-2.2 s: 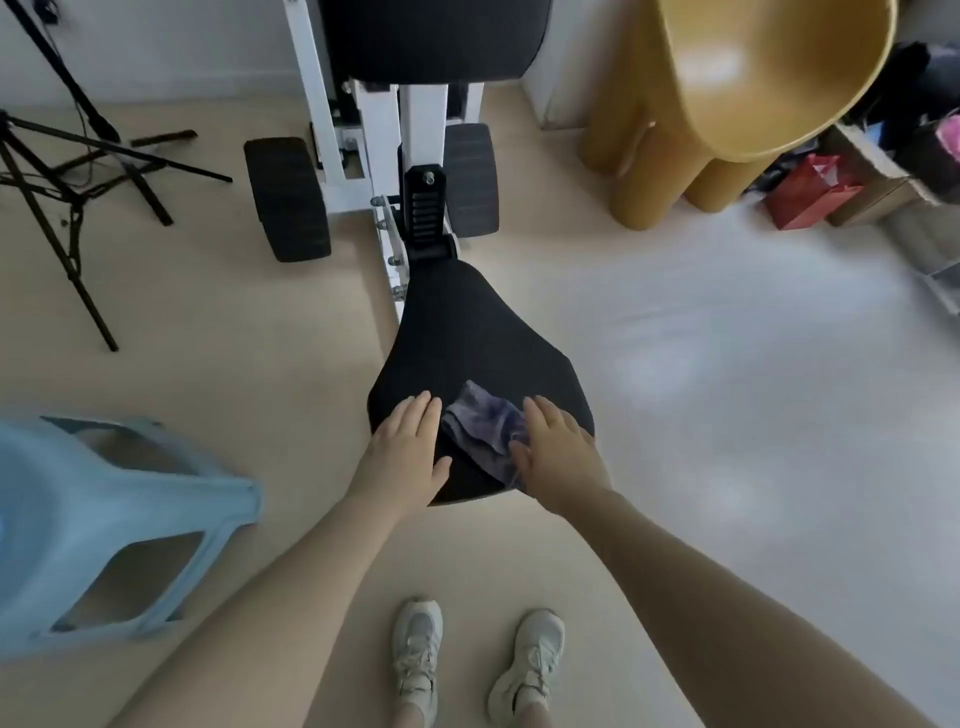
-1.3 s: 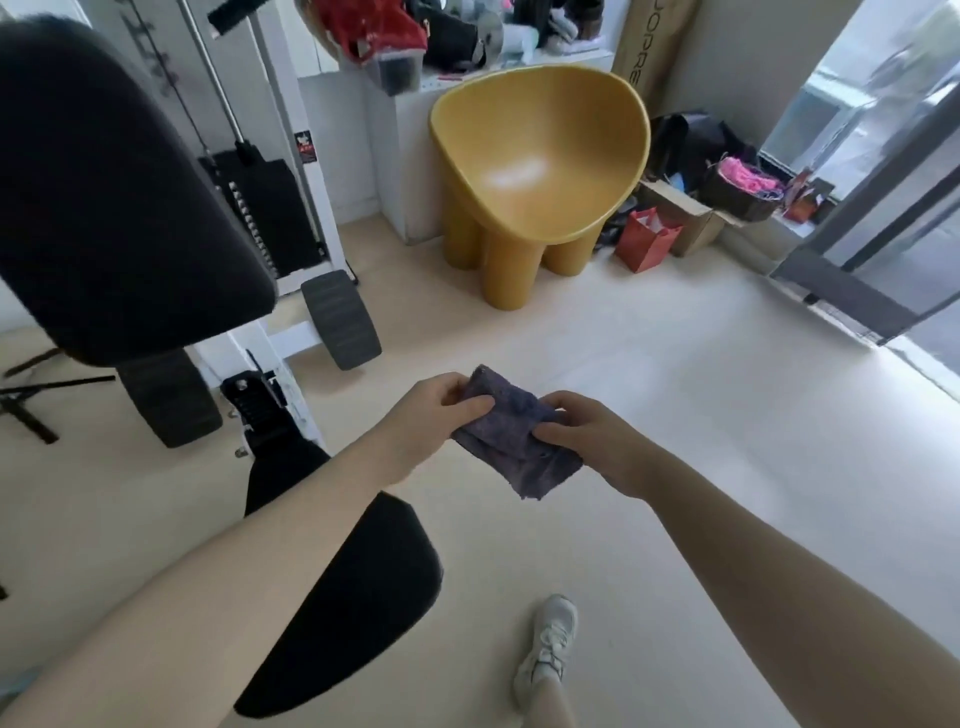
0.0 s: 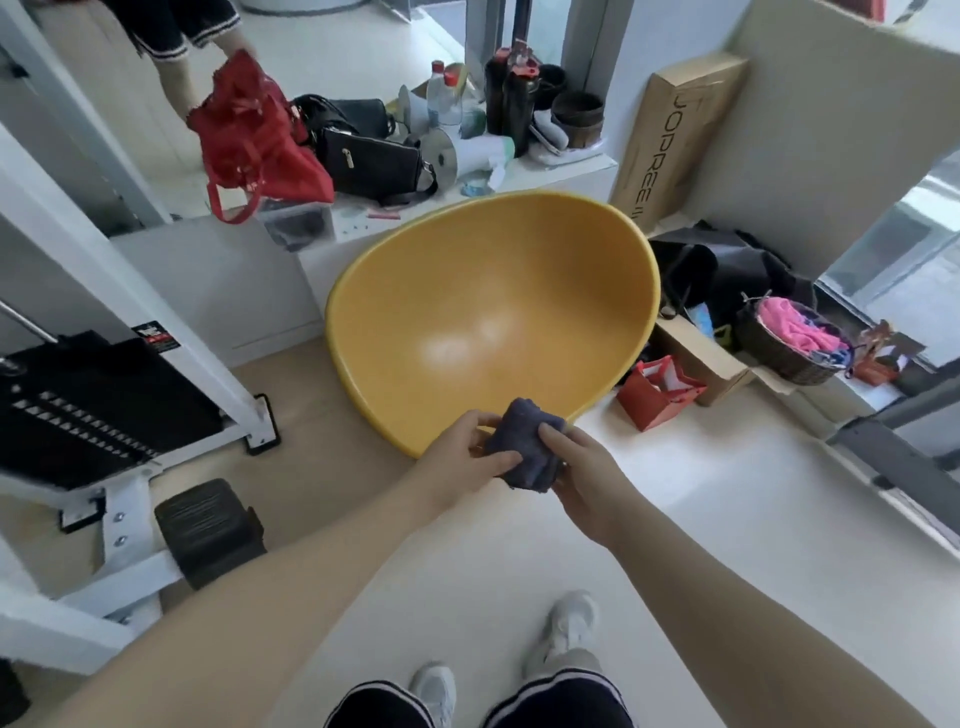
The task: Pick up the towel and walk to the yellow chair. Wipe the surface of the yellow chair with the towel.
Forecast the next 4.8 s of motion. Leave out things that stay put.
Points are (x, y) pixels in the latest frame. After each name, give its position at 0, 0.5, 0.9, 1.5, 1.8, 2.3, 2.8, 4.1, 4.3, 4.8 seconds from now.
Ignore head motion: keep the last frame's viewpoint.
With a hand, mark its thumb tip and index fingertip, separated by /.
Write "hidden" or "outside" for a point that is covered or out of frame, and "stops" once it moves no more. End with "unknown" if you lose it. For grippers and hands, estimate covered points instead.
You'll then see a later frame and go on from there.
small purple towel: (526, 444) (512, 363) (483, 384) (435, 377) (421, 386) (433, 424) (445, 432) (427, 388) (459, 426) (435, 398)
left hand: (515, 454)/(508, 422) (479, 362)/(468, 352) (417, 392)/(407, 378) (423, 428)/(419, 417) (421, 433)/(385, 441) (422, 435)/(388, 444) (429, 440)/(394, 447) (448, 429)/(435, 418) stops
right hand: (539, 429)/(517, 424) (508, 353)/(504, 352) (483, 382)/(478, 373) (438, 377)/(430, 366) (428, 383)/(412, 379) (437, 421)/(423, 423) (453, 428)/(435, 430) (430, 381)/(416, 382) (465, 423)/(450, 427) (439, 391)/(425, 393)

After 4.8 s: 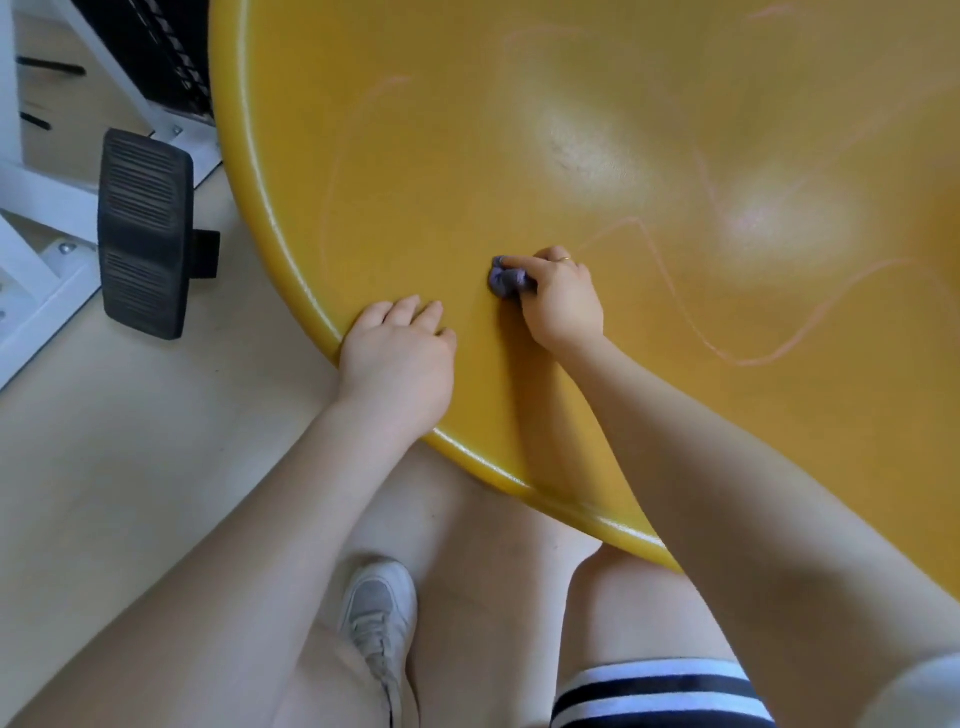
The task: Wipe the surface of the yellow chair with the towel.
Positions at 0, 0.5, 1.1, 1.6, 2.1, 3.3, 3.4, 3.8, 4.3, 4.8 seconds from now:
small purple towel: (509, 279) (488, 362) (258, 116) (369, 190) (433, 191) (519, 391) (525, 365) (555, 246) (570, 224) (562, 409)
left hand: (446, 341)/(457, 304) (440, 311)/(470, 286) (284, 237)/(227, 157) (278, 208)/(213, 131) (276, 202)/(211, 127) (481, 342)/(491, 282) (507, 373)/(498, 289) (509, 388)/(504, 277) (515, 386)/(512, 258) (520, 381)/(514, 253)
right hand: (527, 272)/(501, 254) (498, 373)/(477, 341) (257, 121)/(239, 117) (372, 191)/(363, 188) (436, 195)/(427, 191) (541, 396)/(518, 384) (544, 373)/(523, 365) (568, 244)/(556, 230) (587, 216)/(573, 201) (572, 412)/(544, 404)

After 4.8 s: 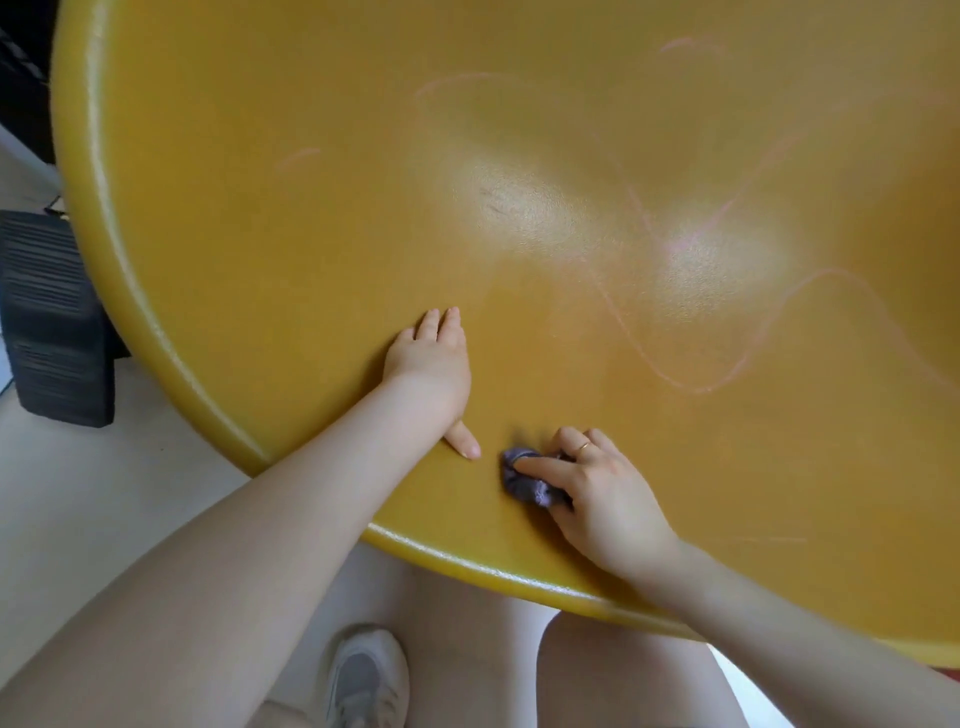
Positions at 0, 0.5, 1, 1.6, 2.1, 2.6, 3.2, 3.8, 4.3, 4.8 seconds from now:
small purple towel: (530, 477) (563, 377) (578, 450) (605, 589) (598, 453) (686, 431) (637, 428) (558, 361) (540, 316) (573, 247)
left hand: (482, 450)/(459, 312) (547, 542)/(494, 413) (548, 563)/(502, 413) (548, 565)/(527, 398) (552, 547)/(537, 386) (577, 547)/(579, 391) (594, 549)/(595, 390) (522, 355)/(518, 228) (519, 350)/(515, 228) (518, 351)/(528, 235)
right hand: (539, 482)/(511, 473) (578, 375)/(554, 358) (598, 445)/(569, 424) (625, 603)/(580, 570) (610, 445)/(587, 429) (709, 430)/(688, 408) (660, 427)/(637, 399) (566, 375)/(553, 352) (549, 320)/(528, 302) (586, 250)/(569, 229)

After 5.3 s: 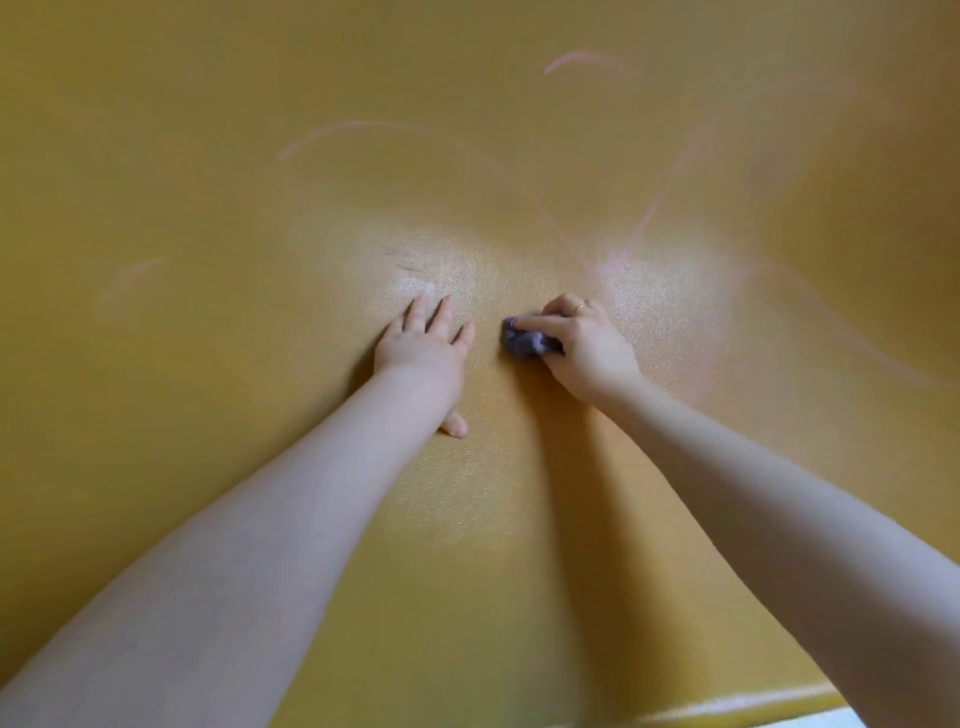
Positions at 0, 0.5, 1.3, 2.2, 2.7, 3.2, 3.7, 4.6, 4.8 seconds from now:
small purple towel: (526, 338) (541, 479) (551, 420) (599, 346) (617, 522) (623, 400) (666, 446) (723, 478) (709, 676)
left hand: (470, 427)/(471, 305) (501, 446)/(477, 311) (515, 464)/(494, 327) (516, 463)/(505, 338) (571, 505)/(561, 373) (564, 503)/(559, 372) (574, 542)/(568, 408) (624, 581)/(594, 430) (627, 587)/(594, 435)
right hand: (538, 335)/(510, 314) (539, 494)/(520, 462) (546, 426)/(535, 411) (598, 345)/(585, 324) (630, 539)/(596, 518) (634, 405)/(612, 385) (673, 448)/(674, 404) (715, 475)/(713, 447) (711, 697)/(672, 643)

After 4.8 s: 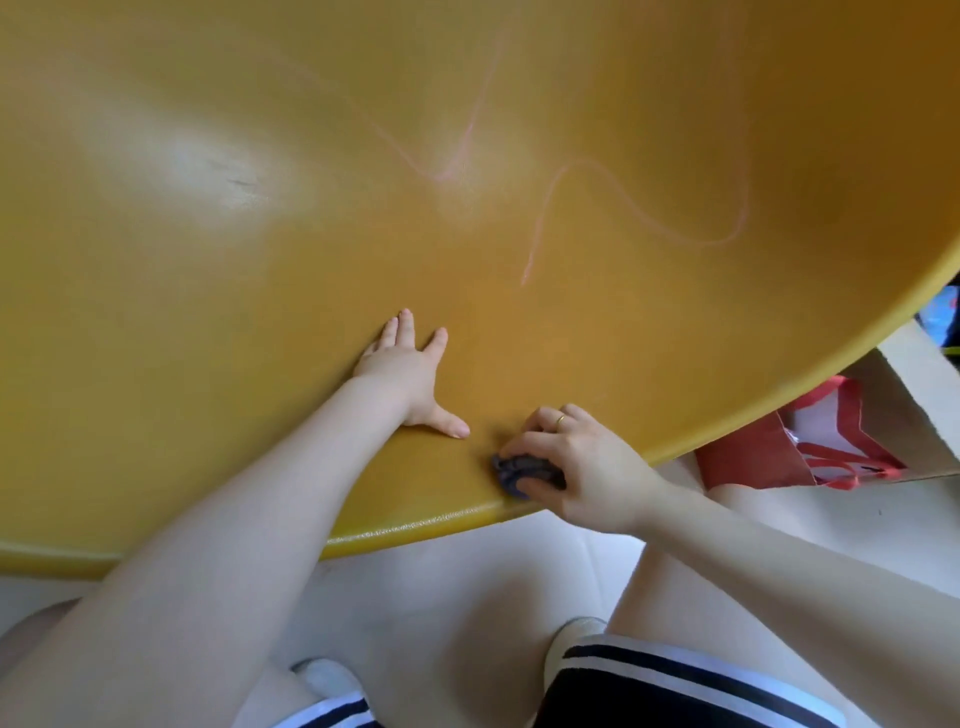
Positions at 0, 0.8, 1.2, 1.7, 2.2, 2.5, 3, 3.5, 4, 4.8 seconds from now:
small purple towel: (523, 473) (570, 447) (509, 264) (482, 259) (491, 310) (513, 228) (507, 331) (395, 441) (549, 242) (539, 215)
left hand: (470, 430)/(440, 319) (495, 417)/(443, 316) (494, 412)/(447, 311) (460, 327)/(434, 269) (456, 307)/(398, 216) (491, 308)/(444, 213) (474, 303)/(448, 225) (362, 415)/(351, 354) (450, 352)/(429, 279) (510, 309)/(484, 213)
right hand: (522, 485)/(499, 459) (563, 450)/(540, 436) (516, 258)/(510, 251) (501, 259)/(473, 252) (509, 300)/(480, 301) (523, 222)/(507, 222) (518, 331)/(494, 323) (392, 439)/(386, 419) (564, 241)/(558, 222) (559, 223)/(543, 220)

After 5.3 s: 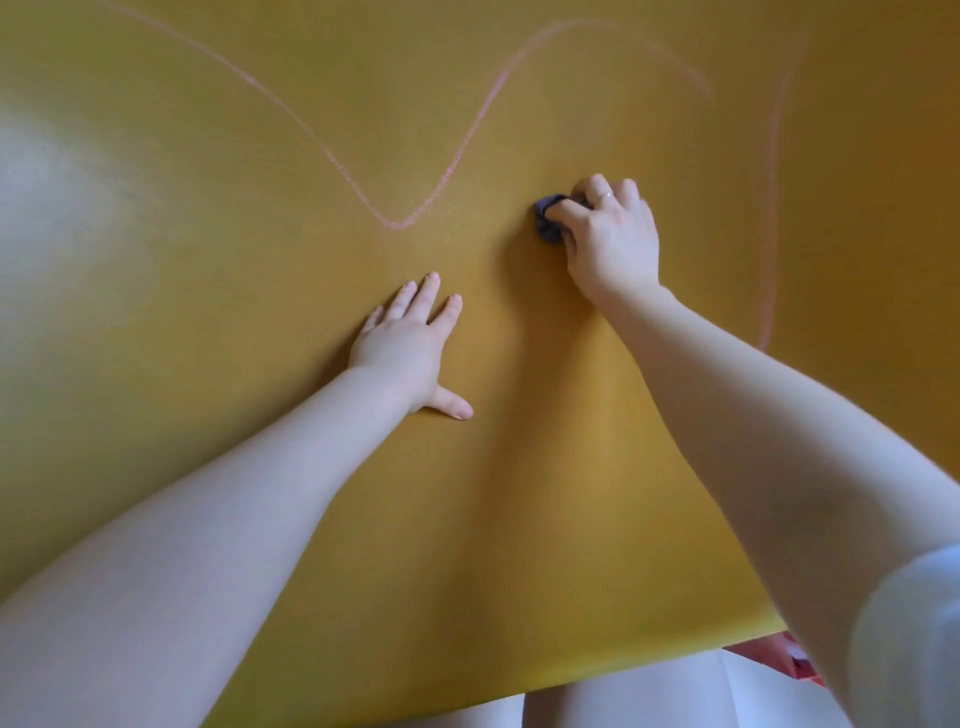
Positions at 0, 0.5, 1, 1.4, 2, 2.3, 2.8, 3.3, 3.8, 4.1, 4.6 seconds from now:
small purple towel: (552, 218) (511, 399) (532, 346) (532, 522) (549, 588) (727, 440) (621, 479) (686, 353) (837, 260) (614, 346) (631, 229)
left hand: (473, 410)/(458, 285) (478, 410)/(462, 285) (473, 408)/(457, 286) (492, 474)/(493, 379) (503, 563)/(486, 425) (525, 517)/(502, 408) (570, 453)/(555, 339) (591, 401)/(565, 271) (567, 391)/(569, 271) stops
right hand: (575, 225)/(562, 221) (528, 411)/(506, 404) (550, 354)/(532, 343) (539, 518)/(516, 490) (567, 606)/(551, 608) (749, 437)/(734, 412) (645, 474)/(620, 450) (703, 394)/(686, 371) (883, 296)/(870, 264) (628, 379)/(622, 360) (656, 241)/(638, 234)

